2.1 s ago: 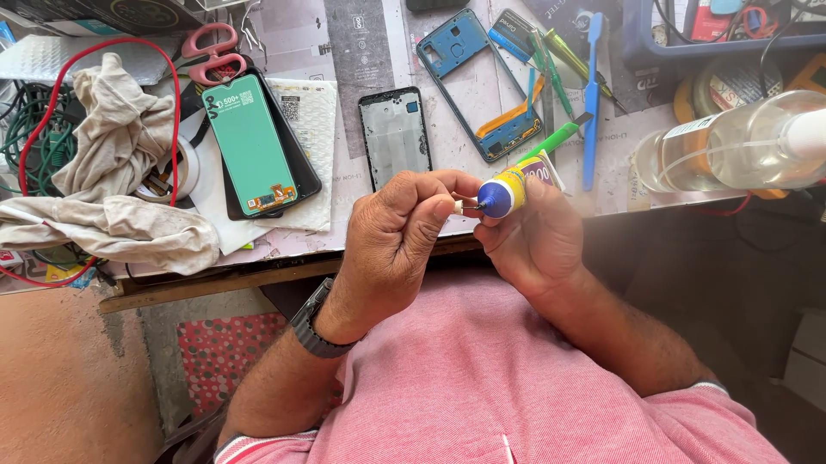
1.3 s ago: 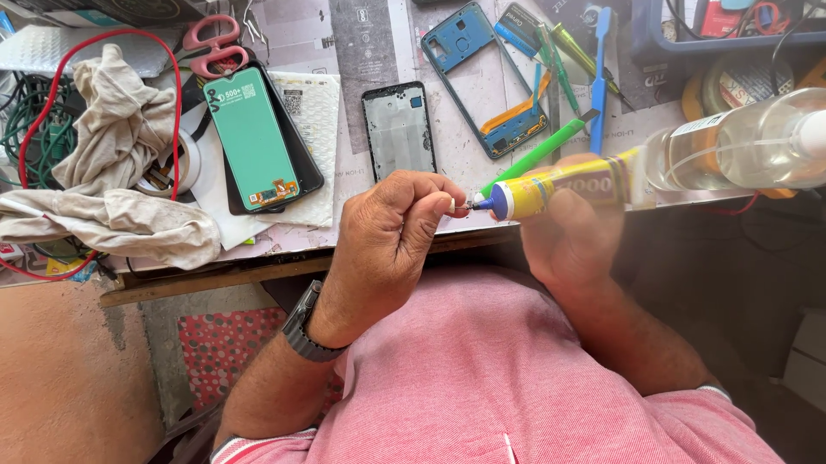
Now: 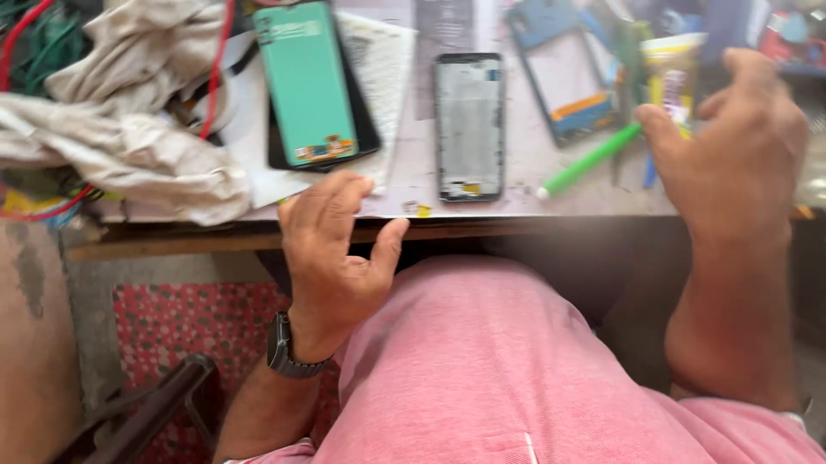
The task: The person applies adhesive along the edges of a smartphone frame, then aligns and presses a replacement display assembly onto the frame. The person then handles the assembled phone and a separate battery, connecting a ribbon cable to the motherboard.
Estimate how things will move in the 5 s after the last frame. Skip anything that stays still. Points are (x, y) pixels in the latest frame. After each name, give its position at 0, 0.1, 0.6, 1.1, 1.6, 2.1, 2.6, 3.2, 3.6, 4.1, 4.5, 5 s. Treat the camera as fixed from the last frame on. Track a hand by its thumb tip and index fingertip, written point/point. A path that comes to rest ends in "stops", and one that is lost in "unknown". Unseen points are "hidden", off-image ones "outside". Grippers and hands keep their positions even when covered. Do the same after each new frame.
replacement display with green backing: (306, 85) (306, 85) (306, 85) (310, 100) (565, 139) (551, 136) (568, 134) (573, 142) (599, 137) (598, 147) (654, 135) (642, 190)
phone chassis with battery and motherboard: (469, 128) (469, 128) (469, 128) (469, 128) (469, 128) (469, 128) (484, 146) (481, 139) (473, 119) (463, 104) (480, 124) (498, 125)
left hand: (403, 218)/(371, 177) (363, 206)/(320, 168) (363, 129)/(296, 106) (349, 132)/(290, 75) (524, 211)/(483, 130) (453, 158)/(417, 134) (464, 108)/(465, 149) (489, 113)/(491, 121) (410, 85)/(499, 85) (403, 94)/(484, 81) (472, 149)/(484, 120) (538, 197)/(494, 104)
right hand: (636, 113)/(716, 57) (584, 127)/(651, 70) (367, 121)/(375, 69) (493, 162)/(516, 101) (561, 191)/(570, 105) (573, 157)/(573, 98) (590, 154)/(587, 94) (595, 163)/(590, 100) (616, 181)/(608, 87) (567, 208)/(618, 79) (605, 197)/(658, 75) (578, 256)/(698, 116)

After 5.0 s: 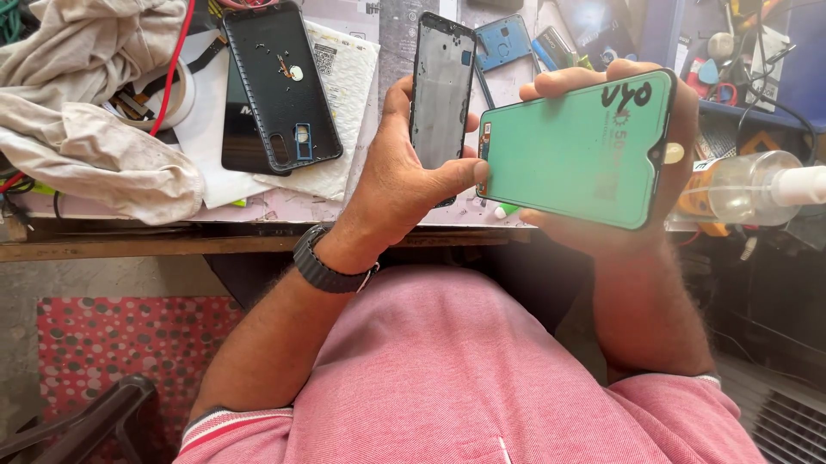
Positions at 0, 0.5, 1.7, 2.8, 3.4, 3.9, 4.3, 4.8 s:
replacement display with green backing: (576, 148) (614, 143) (604, 157) (553, 117) (538, 115) (524, 115) (519, 107) (501, 100)
phone chassis with battery and motherboard: (441, 106) (445, 109) (445, 102) (446, 106) (459, 107) (466, 112) (473, 108) (476, 108)
left hand: (482, 168)/(438, 83) (485, 177)/(446, 83) (483, 169)/(452, 88) (447, 179)/(415, 69) (465, 187)/(435, 75) (468, 193)/(442, 82) (474, 196)/(443, 87) (472, 189)/(448, 87)
right hand: (522, 219)/(621, 71) (558, 182)/(647, 65) (539, 229)/(649, 85) (509, 183)/(589, 74) (502, 180)/(573, 67) (495, 188)/(556, 70) (489, 182)/(546, 67) (482, 177)/(525, 70)

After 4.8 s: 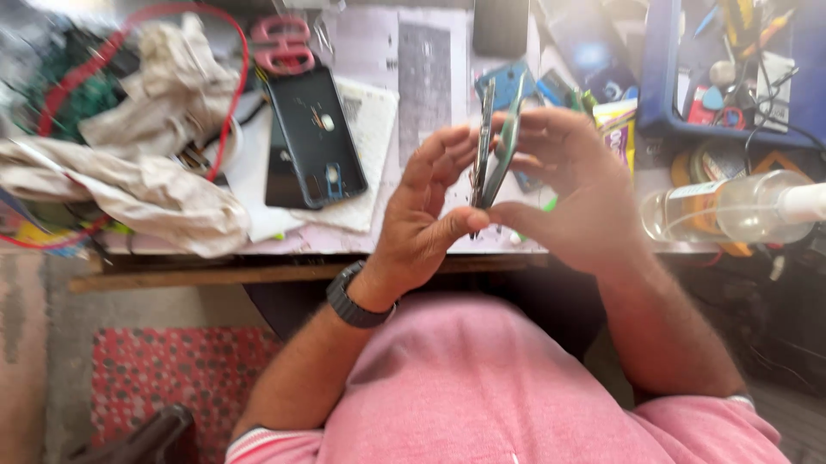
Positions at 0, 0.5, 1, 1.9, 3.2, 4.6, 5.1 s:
replacement display with green backing: (505, 144) (478, 160) (469, 168) (443, 167) (463, 180) (462, 185) (467, 189)
phone chassis with battery and motherboard: (483, 152) (466, 160) (460, 170) hidden hidden hidden hidden
left hand: (482, 221)/(458, 135) (461, 212)/(464, 132) (450, 210)/(455, 143) (404, 175)/(441, 148) (448, 161)/(445, 142) (449, 158)/(445, 153) (460, 164)/(455, 157)
right hand: (491, 210)/(524, 119) (474, 213)/(496, 125) (470, 221)/(491, 142) (468, 253)/(479, 196) (481, 207)/(476, 188) (473, 162)/(471, 168) (476, 152)/(473, 164)

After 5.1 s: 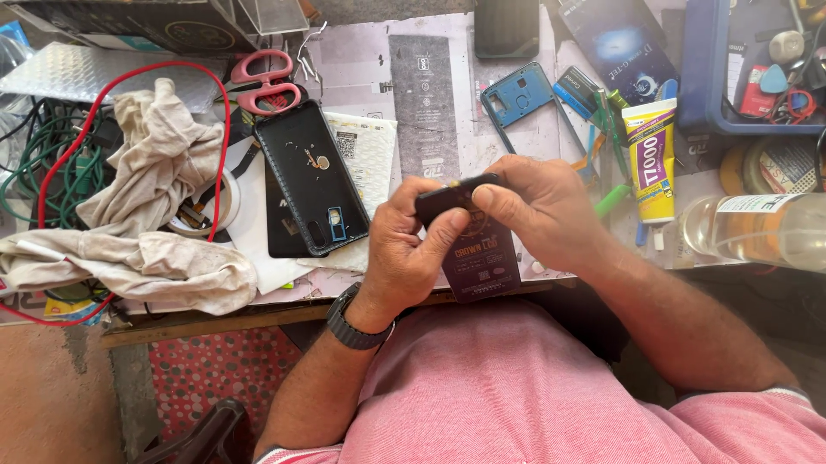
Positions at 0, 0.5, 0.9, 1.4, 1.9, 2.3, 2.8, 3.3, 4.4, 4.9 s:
replacement display with green backing: (472, 238) (469, 242) (435, 211) (441, 214) (437, 215) (421, 212) (443, 177) hidden hidden hidden
phone chassis with battery and motherboard: hidden hidden hidden hidden hidden hidden (443, 181) (434, 194) (441, 211) (444, 211)
left hand: (461, 215)/(456, 202) (453, 204)/(447, 195) (400, 171)/(400, 165) (431, 203)/(424, 179) (447, 220)/(430, 183) (432, 216)/(423, 185) (384, 192)/(408, 179) (446, 218)/(429, 186) (467, 247)/(455, 210) (469, 248)/(459, 210)
right hand: (481, 194)/(481, 199) (477, 185)/(477, 185) (474, 224)/(477, 229) (482, 245)/(470, 225) (484, 240)/(468, 217) (469, 270)/(474, 215) (497, 223)/(504, 213) (492, 235)/(493, 211) (512, 254)/(499, 242) (509, 252)/(500, 241)

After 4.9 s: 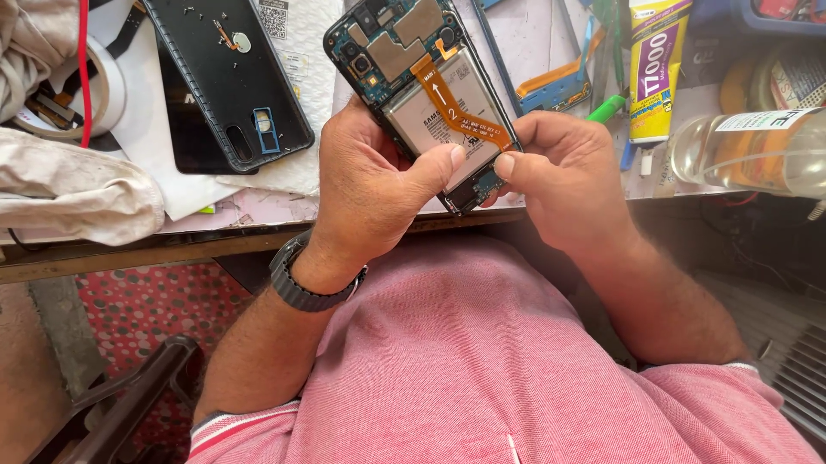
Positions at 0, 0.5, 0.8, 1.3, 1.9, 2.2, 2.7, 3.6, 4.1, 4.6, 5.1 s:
phone chassis with battery and motherboard: (423, 101) (420, 95) (424, 92) (419, 86) (421, 86) (422, 86) (418, 97) (430, 91) (425, 98) (422, 80) (448, 112)
left hand: (456, 150)/(443, 97) (453, 146)/(433, 96) (461, 150)/(439, 95) (456, 149)/(433, 101) (460, 150)/(435, 104) (463, 152)/(436, 106) (441, 145)/(422, 91) (470, 155)/(446, 108) (436, 138)/(426, 82) (450, 139)/(429, 85) (453, 157)/(452, 109)
right hand: (504, 160)/(492, 147) (505, 157)/(495, 135) (508, 154)/(499, 132) (509, 151)/(498, 126) (508, 150)/(499, 130) (508, 151)/(500, 126) (517, 165)/(492, 142) (510, 154)/(502, 139) (540, 145)/(499, 127) (500, 149)/(488, 127) (493, 148)/(481, 137)

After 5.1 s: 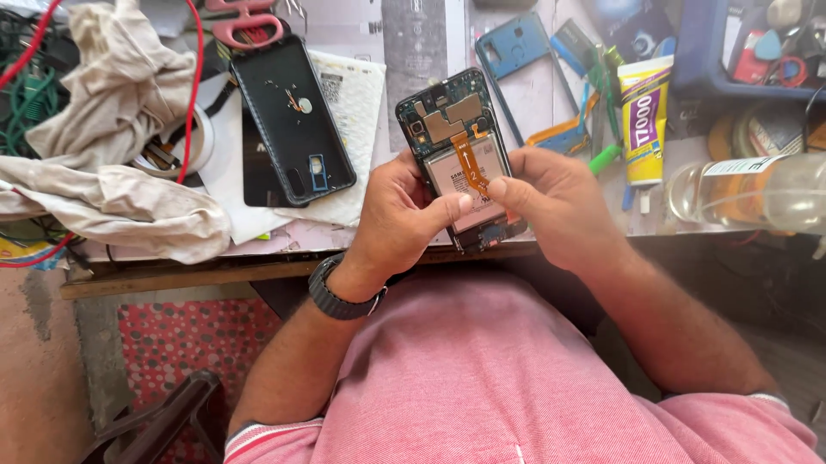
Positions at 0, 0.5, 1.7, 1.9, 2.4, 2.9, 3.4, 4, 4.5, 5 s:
phone chassis with battery and motherboard: (461, 160) (407, 160) (429, 159) (433, 162) (446, 172) (452, 168) (452, 174) (454, 180) (448, 178) (445, 183)
orange ribbon cable: (567, 126) (567, 126) (553, 130) (560, 111) (523, 188) (505, 176) (516, 209) (489, 204) (488, 172) (499, 221)
left hand: (464, 194)/(464, 158) (402, 177)/(398, 145) (425, 174)/(435, 133) (428, 176)/(437, 137) (441, 186)/(449, 151) (444, 179)/(449, 156) (440, 188)/(430, 163) (437, 194)/(416, 151) (431, 190)/(419, 148) (440, 218)/(441, 178)
right hand: (497, 188)/(487, 180) (600, 129)/(581, 154) (588, 134)/(558, 116) (574, 111)/(563, 102) (527, 197)/(525, 195) (525, 217)/(518, 188) (487, 213)/(491, 194) (469, 210)/(471, 200) (482, 212)/(481, 184) (465, 231)/(468, 215)

